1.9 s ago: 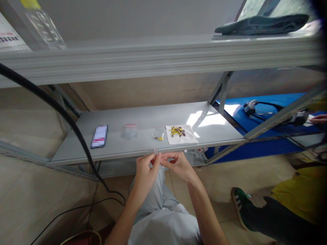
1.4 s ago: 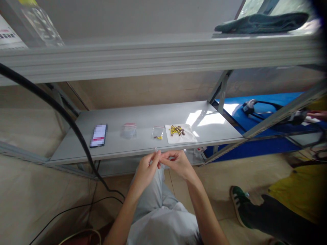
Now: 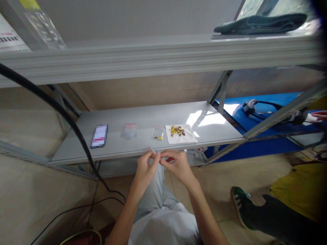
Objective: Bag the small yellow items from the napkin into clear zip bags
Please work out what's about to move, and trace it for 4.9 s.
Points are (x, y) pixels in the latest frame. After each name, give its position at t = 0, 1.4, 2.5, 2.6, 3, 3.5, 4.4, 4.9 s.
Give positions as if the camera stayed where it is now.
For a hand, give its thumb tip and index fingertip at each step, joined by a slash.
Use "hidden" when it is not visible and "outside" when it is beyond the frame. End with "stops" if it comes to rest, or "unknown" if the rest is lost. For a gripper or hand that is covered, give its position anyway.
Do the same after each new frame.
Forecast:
clear zip bag: (153, 155) (155, 158) (162, 162) (159, 159) (149, 156) (149, 159) (154, 154) (152, 156)
small yellow capsule: hidden hidden hidden hidden hidden hidden (158, 149) (158, 158)
left hand: (158, 154)/(159, 160) (156, 156)/(158, 162) (162, 166)/(166, 157) (161, 163)/(163, 154) (156, 162)/(149, 145) (156, 164)/(147, 145) (157, 157)/(157, 144) (148, 146)/(147, 138)
right hand: (159, 158)/(156, 159) (160, 157)/(155, 154) (160, 167)/(160, 165) (163, 160)/(162, 162) (180, 134)/(180, 132) (179, 134)/(180, 134) (158, 152)/(156, 150) (177, 137)/(175, 138)

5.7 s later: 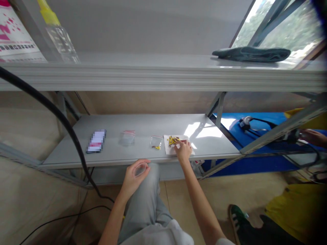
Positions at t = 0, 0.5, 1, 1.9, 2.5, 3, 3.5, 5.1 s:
clear zip bag: (140, 170) (141, 170) (142, 171) (148, 168) (144, 173) (146, 173) (150, 169) (144, 170)
left hand: (149, 168)/(149, 163) (149, 169)/(150, 163) (151, 169)/(151, 161) (154, 167)/(155, 161) (148, 162)/(146, 161) (152, 164)/(150, 163) (158, 168)/(157, 163) (152, 167)/(151, 164)
right hand: (177, 146)/(176, 143) (174, 143)/(176, 143) (174, 143)/(176, 143) (152, 163)/(153, 163) (176, 146)/(176, 144) (175, 143)/(175, 142) (163, 148)/(162, 148) (170, 144)/(173, 144)

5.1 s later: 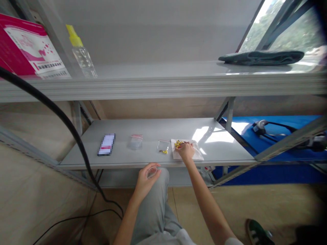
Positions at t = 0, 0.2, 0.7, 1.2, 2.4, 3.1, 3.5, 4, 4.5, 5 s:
clear zip bag: (152, 173) (153, 173) (160, 175) (163, 176) (158, 175) (155, 176) (156, 176) (162, 178) (165, 176) (162, 180)
small brown capsule: hidden hidden hidden hidden hidden hidden (184, 151) (162, 176) (167, 184) (157, 188)
left hand: (160, 171)/(159, 167) (161, 172)/(160, 168) (164, 178)/(167, 170) (169, 175)/(169, 172) (163, 173)/(163, 167) (162, 170)/(161, 167) (164, 172)/(164, 168) (165, 178)/(168, 176) (157, 164)/(165, 167) (159, 168)/(160, 177)
right hand: (178, 148)/(181, 148) (179, 148)/(180, 148) (159, 177)/(158, 176) (181, 147)/(178, 146) (158, 172)/(157, 171) (186, 154)/(187, 153) (186, 151)/(187, 151) (164, 180)/(162, 178) (168, 173)/(165, 161) (164, 173)/(161, 169)

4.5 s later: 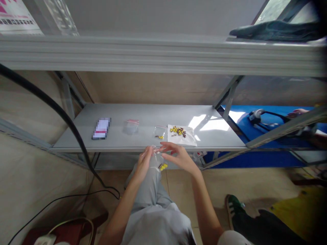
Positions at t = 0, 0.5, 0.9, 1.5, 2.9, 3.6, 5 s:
clear zip bag: (159, 159) (155, 162) (150, 162) (148, 158) (155, 163) (161, 155) (160, 131)
small brown capsule: (160, 166) (151, 170) (148, 170) hidden hidden hidden hidden
left hand: (152, 148)/(159, 151) (153, 151)/(154, 160) (147, 153)/(150, 158) (148, 154)/(151, 158) (150, 157)/(152, 159) (151, 155)/(155, 158) (162, 137)/(162, 132)
right hand: (162, 156)/(160, 145) (158, 156)/(155, 152) (156, 155)/(153, 156) (154, 155)/(152, 158) (155, 156)/(153, 159) (163, 151)/(156, 157) (183, 151)/(179, 148)

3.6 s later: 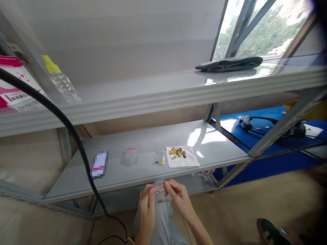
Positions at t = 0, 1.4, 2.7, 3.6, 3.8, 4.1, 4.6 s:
clear zip bag: (162, 193) (160, 159) (157, 157) stops
clear zip bag: hidden hidden (130, 158) (130, 157) (143, 161) (168, 195) (160, 195)
left hand: (154, 190)/(160, 193) (164, 163)/(163, 157) (132, 160)/(132, 161) (129, 157)/(131, 157) (143, 164)/(142, 167) (165, 190)/(164, 189) (160, 194)/(158, 207)
right hand: (165, 183)/(160, 191) (186, 178)/(183, 175) (181, 183)/(176, 181) (180, 187)/(176, 186) (176, 187)/(173, 183) (176, 187)/(172, 192) (167, 195)/(166, 202)

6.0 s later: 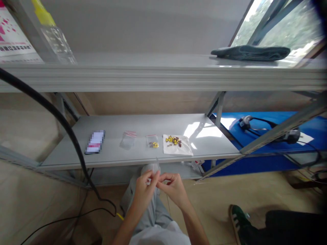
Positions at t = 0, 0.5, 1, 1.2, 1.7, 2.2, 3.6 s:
right hand: (154, 182)/(154, 184) (154, 182)/(154, 184) (154, 180)/(154, 175) (153, 182)/(153, 179) (157, 174)/(151, 178) (155, 176)/(152, 180) (158, 177)/(158, 181)

